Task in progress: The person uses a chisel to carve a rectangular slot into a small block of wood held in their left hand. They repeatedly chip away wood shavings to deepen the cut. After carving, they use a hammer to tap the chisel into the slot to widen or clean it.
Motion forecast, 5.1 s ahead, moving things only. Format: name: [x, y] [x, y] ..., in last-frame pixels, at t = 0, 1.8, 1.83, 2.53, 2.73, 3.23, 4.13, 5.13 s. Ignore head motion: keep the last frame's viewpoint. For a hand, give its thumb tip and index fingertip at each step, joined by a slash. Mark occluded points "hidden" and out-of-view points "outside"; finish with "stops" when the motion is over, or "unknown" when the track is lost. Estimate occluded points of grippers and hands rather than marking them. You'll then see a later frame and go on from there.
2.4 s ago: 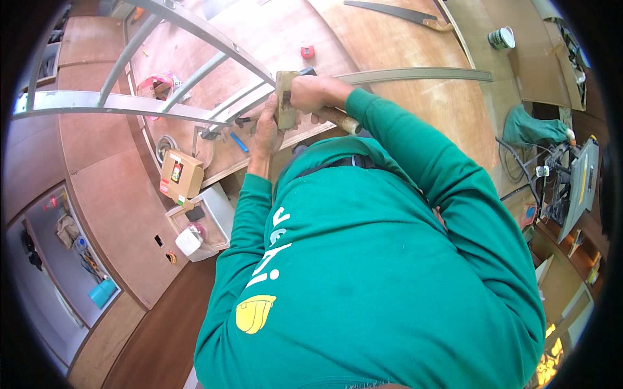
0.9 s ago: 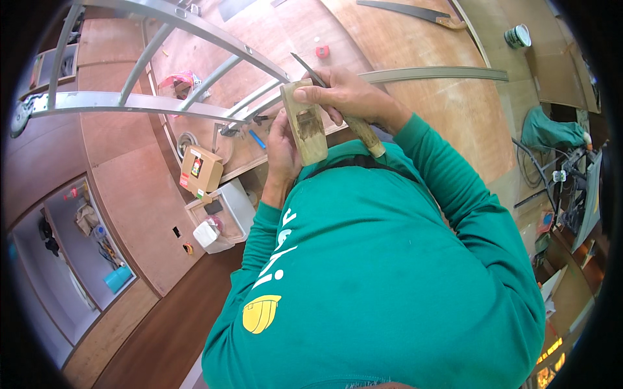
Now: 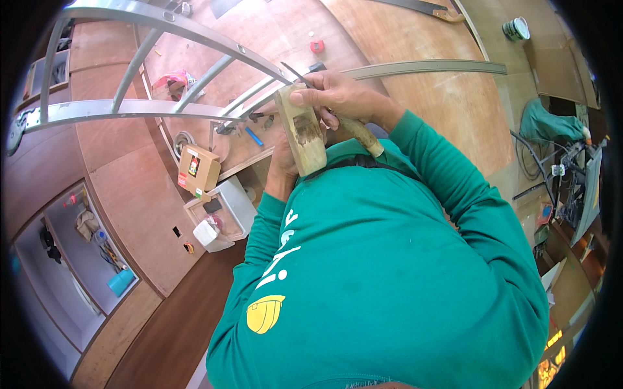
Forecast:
wooden hand plane block with slot: [301, 129] [320, 112] [321, 112] [321, 115] [317, 117] [305, 114] [289, 141] [293, 147]
wooden-handled chisel: [336, 111] [364, 123] [365, 123] [360, 129] [360, 130] [357, 133] [331, 145] [337, 152]
left hand: [293, 116]/[315, 111] [342, 135]/[317, 116] [342, 136]/[317, 116] [333, 141]/[316, 118] [330, 142]/[313, 117] [329, 137]/[311, 119] [248, 106]/[301, 115] [253, 115]/[302, 119]
right hand: [292, 97]/[298, 107] [346, 127]/[349, 121] [346, 127]/[348, 121] [345, 133]/[343, 126] [340, 133]/[339, 127] [338, 133]/[341, 124] [322, 144]/[307, 131] [325, 154]/[314, 143]

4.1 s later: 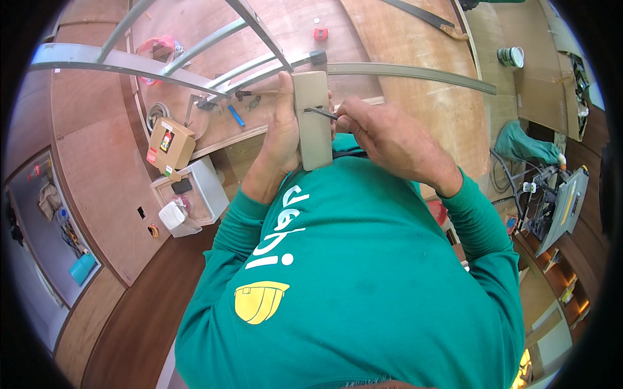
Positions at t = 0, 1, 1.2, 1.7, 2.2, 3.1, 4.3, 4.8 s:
wooden hand plane block with slot: [313, 120] [316, 126] [319, 126] [323, 129] [326, 132] [326, 122] [333, 121] [325, 122]
wooden-handled chisel: [365, 130] [363, 139] [376, 133] [380, 133] [386, 127] [382, 126] [392, 131] [381, 134]
left hand: [276, 71]/[329, 94] [280, 83]/[329, 99] [284, 79]/[337, 104] [289, 81]/[339, 110] [300, 83]/[344, 115] [302, 73]/[343, 107] [317, 70]/[353, 107] [307, 72]/[343, 107]
right hand: [355, 127]/[341, 111] [349, 139]/[340, 126] [359, 135]/[345, 119] [362, 138]/[349, 123] [369, 133]/[360, 124] [369, 125]/[363, 117] [372, 130]/[371, 124] [364, 131]/[363, 127]

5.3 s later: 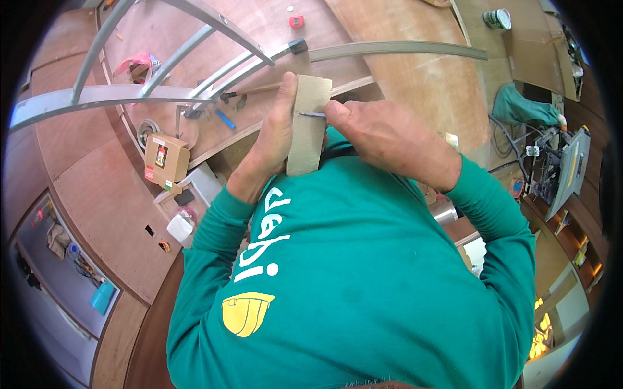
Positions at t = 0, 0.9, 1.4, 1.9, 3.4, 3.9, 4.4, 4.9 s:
left hand: [284, 71]/[327, 106] [271, 72]/[320, 100] [276, 80]/[322, 112] [271, 79]/[321, 103] [277, 72]/[326, 100] stops
right hand: [347, 128]/[347, 120] [341, 130]/[344, 119] [343, 130]/[338, 116] [344, 137]/[347, 124] [344, 134]/[351, 126] [339, 127]/[344, 122] [345, 124]/[343, 112] [362, 123]/[357, 114]

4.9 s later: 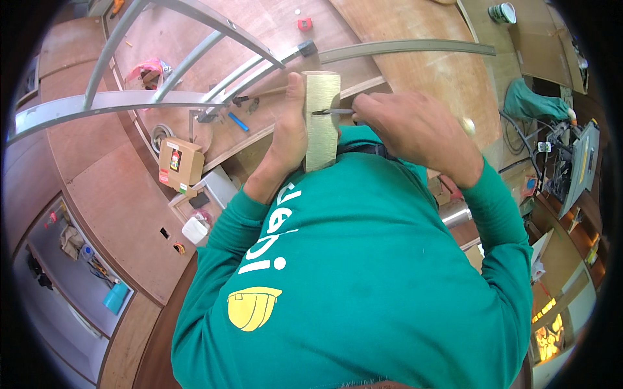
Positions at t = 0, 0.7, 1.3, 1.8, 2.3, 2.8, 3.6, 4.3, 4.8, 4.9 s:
wooden hand plane block with slot: [322, 120] [314, 126] [311, 127] [314, 130] [308, 129] [310, 131] [286, 100] [307, 122] [297, 104] [297, 101]
wooden-handled chisel: [392, 116] [377, 129] [390, 128] [383, 129] [384, 136] [389, 126] [384, 129] [372, 85] [373, 99] [372, 116]
left hand: [288, 76]/[337, 103] [281, 78]/[333, 107] [281, 81]/[330, 105] [280, 83]/[332, 103] [270, 86]/[312, 85] [272, 85]/[326, 96] [223, 92]/[280, 64] [282, 102]/[327, 102] [272, 99]/[311, 95] [266, 97]/[308, 94]
right hand: [373, 123]/[368, 114] [349, 133]/[347, 119] [364, 134]/[364, 125] [357, 131]/[355, 121] [343, 137]/[344, 128] [352, 136]/[350, 126] [329, 124]/[334, 100] [318, 85]/[329, 90] [344, 82]/[338, 84] [338, 100]/[333, 94]

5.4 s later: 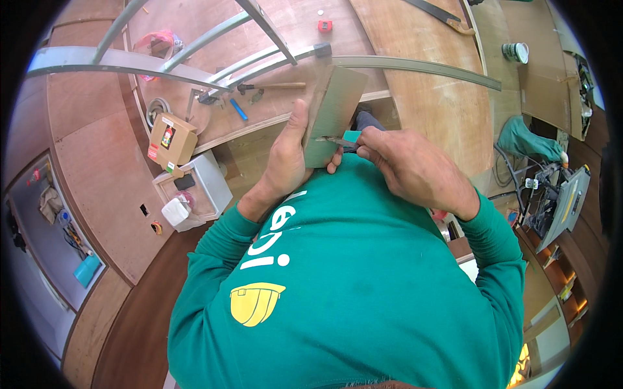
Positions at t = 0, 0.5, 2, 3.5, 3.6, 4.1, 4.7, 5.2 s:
wooden hand plane block with slot: [332, 115] [341, 128] [344, 145] [340, 127] [345, 130] [336, 120] [322, 123] [323, 139]
wooden-handled chisel: [392, 159] [395, 171] [389, 198] [388, 176] [390, 175] [395, 176] [397, 173] [387, 173]
left hand: [293, 98]/[347, 117] [304, 111]/[347, 137] [312, 124]/[355, 145] [313, 107]/[358, 131] [318, 108]/[361, 133] [308, 101]/[353, 120] [287, 102]/[342, 112] [295, 118]/[338, 134]
right hand: [364, 156]/[374, 151] [375, 169]/[375, 165] [362, 189]/[365, 183] [374, 173]/[372, 167] [372, 174]/[370, 168] [367, 172]/[367, 167] [372, 165]/[378, 162] [367, 171]/[368, 164]

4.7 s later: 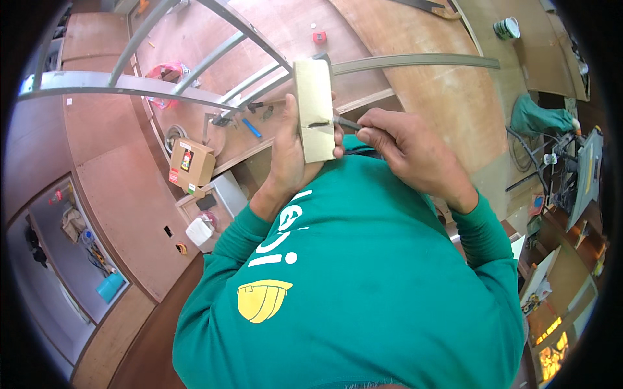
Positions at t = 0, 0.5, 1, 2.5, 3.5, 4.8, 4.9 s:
wooden hand plane block with slot: [314, 110] [319, 126] [325, 130] [328, 122] [329, 116] stops
left hand: [279, 95]/[332, 98] [290, 111]/[333, 119] [295, 114]/[341, 125] [295, 106]/[346, 119] [297, 97]/[350, 119] stops
right hand: [365, 137]/[371, 136] [364, 148]/[364, 142] [364, 154]/[357, 146] [367, 151]/[364, 146] [368, 146]/[366, 136] [370, 151]/[365, 145] [368, 150]/[363, 144]

